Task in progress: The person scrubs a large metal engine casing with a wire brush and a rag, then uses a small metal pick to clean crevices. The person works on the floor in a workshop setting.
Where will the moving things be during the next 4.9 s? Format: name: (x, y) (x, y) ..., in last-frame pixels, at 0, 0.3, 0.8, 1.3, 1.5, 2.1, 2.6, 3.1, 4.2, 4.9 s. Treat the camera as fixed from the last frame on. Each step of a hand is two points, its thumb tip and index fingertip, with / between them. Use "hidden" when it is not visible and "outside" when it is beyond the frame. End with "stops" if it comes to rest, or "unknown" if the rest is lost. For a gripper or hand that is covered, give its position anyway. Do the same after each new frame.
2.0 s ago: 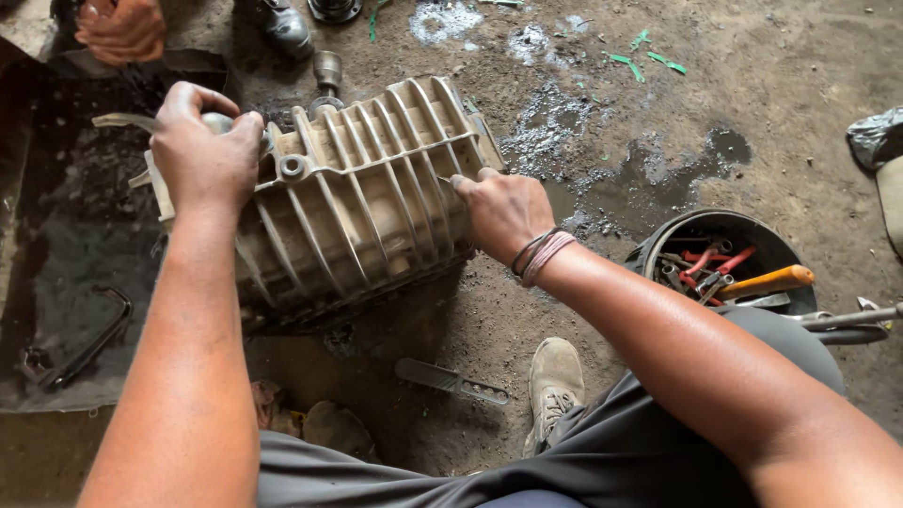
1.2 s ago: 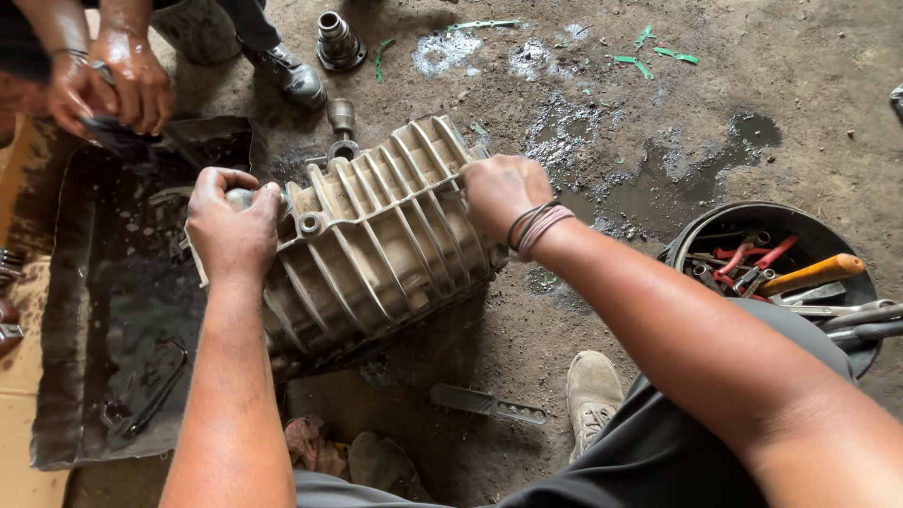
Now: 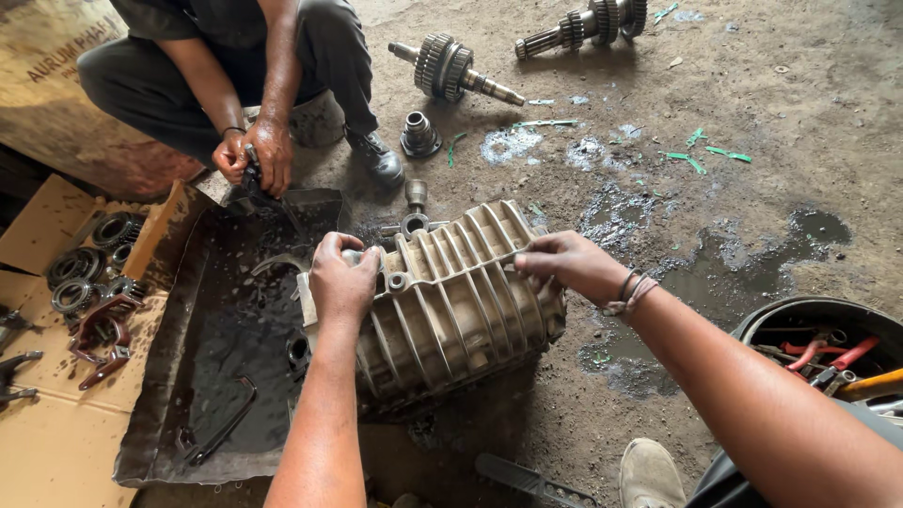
ribbed metal engine casing: (439, 306) (438, 306) (434, 314) (445, 314) (449, 319) (441, 325) (443, 326) (439, 322) stops
small metal pick: (514, 267) (538, 255) (539, 251) (526, 225) (524, 219) (519, 226) (515, 233) (519, 223) (520, 237) (525, 238)
left hand: (375, 249)/(355, 249) (374, 256)/(355, 249) (362, 272)/(355, 268) (373, 281)/(369, 281) (385, 284)/(375, 286) (402, 277)/(382, 290) (399, 280)/(381, 291) (396, 277)/(379, 284) (393, 276)/(375, 287) (389, 276)/(374, 286)
right hand: (522, 260)/(518, 271) (517, 255)/(524, 264) (515, 259)/(516, 259) (510, 236)/(511, 241) (511, 232)/(518, 233) (497, 248)/(510, 262) (498, 250)/(512, 258) (505, 240)/(515, 245) (506, 254)/(513, 254) (508, 251)/(513, 255)

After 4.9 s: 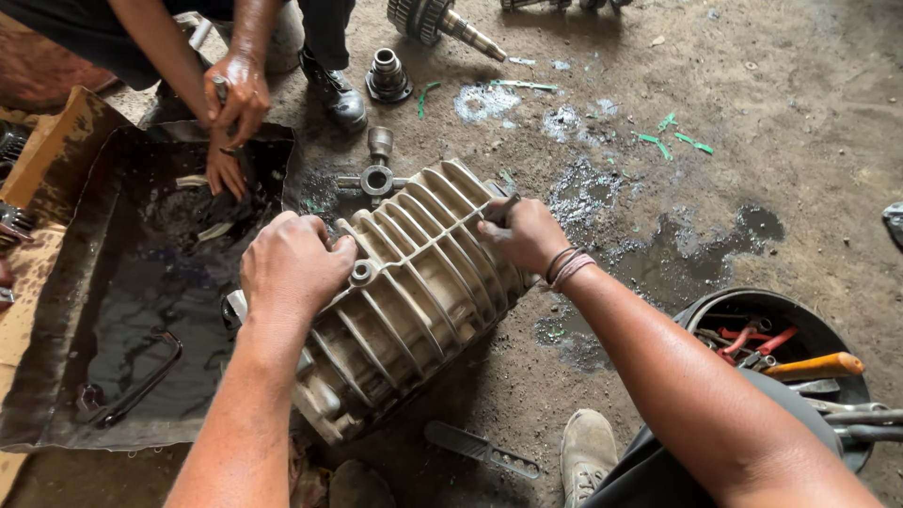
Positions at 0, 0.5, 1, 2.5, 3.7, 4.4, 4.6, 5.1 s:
ribbed metal engine casing: (395, 294) (395, 294) (393, 295) (390, 296) (375, 294) stops
small metal pick: (501, 210) (506, 210) (504, 211) (500, 223) (517, 241) (538, 214) (538, 267) (527, 227)
left hand: (346, 239)/(326, 248) (344, 243)/(319, 246) (342, 248)/(315, 244) (367, 279)/(314, 264) (360, 271)/(320, 262) (341, 266)/(315, 257) (346, 269)/(316, 260) (365, 287)/(316, 264)
right hand: (482, 222)/(486, 227) (489, 218)/(491, 218) (482, 223)/(485, 224) (473, 231)/(485, 242) (503, 246)/(516, 251) (509, 222)/(508, 243) (510, 248)/(512, 264) (506, 235)/(498, 253)

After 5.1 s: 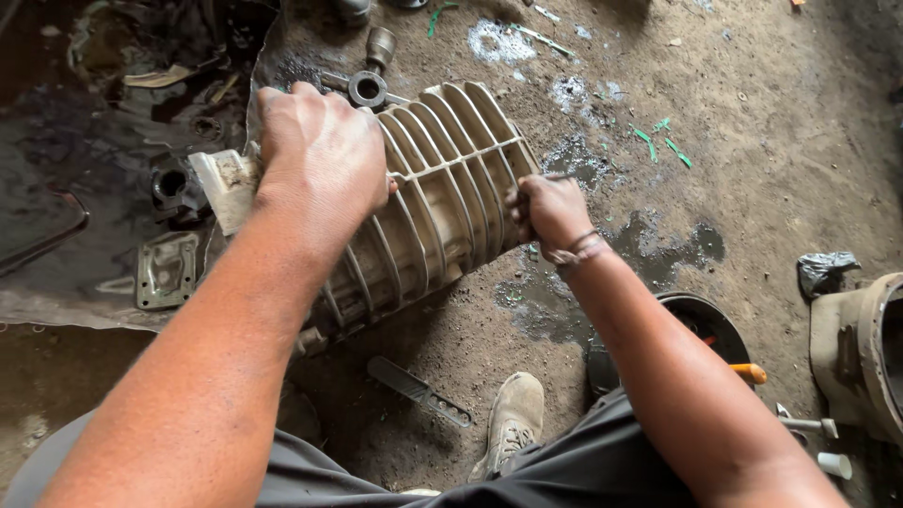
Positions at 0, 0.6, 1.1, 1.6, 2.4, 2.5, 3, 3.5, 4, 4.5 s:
ribbed metal engine casing: (392, 210) (391, 211) (396, 216) (402, 221) (427, 227) stops
small metal pick: (550, 179) (565, 189) (578, 197) (546, 188) (537, 173) (542, 168) (534, 179) (540, 183) (532, 192) (562, 186)
left hand: (385, 194)/(332, 153) (368, 166)/(342, 160) (363, 169)/(338, 158) (389, 197)/(342, 162) (410, 207)/(355, 175) (409, 209)/(355, 177) (410, 206)/(357, 172) stops
right hand: (525, 182)/(514, 198) (519, 165)/(518, 191) (540, 198)/(535, 226) (523, 191)/(532, 190) (517, 171)/(513, 175) (519, 175)/(517, 179) (512, 182)/(506, 194) (521, 185)/(516, 191) (510, 184)/(504, 192) (532, 179)/(526, 194)

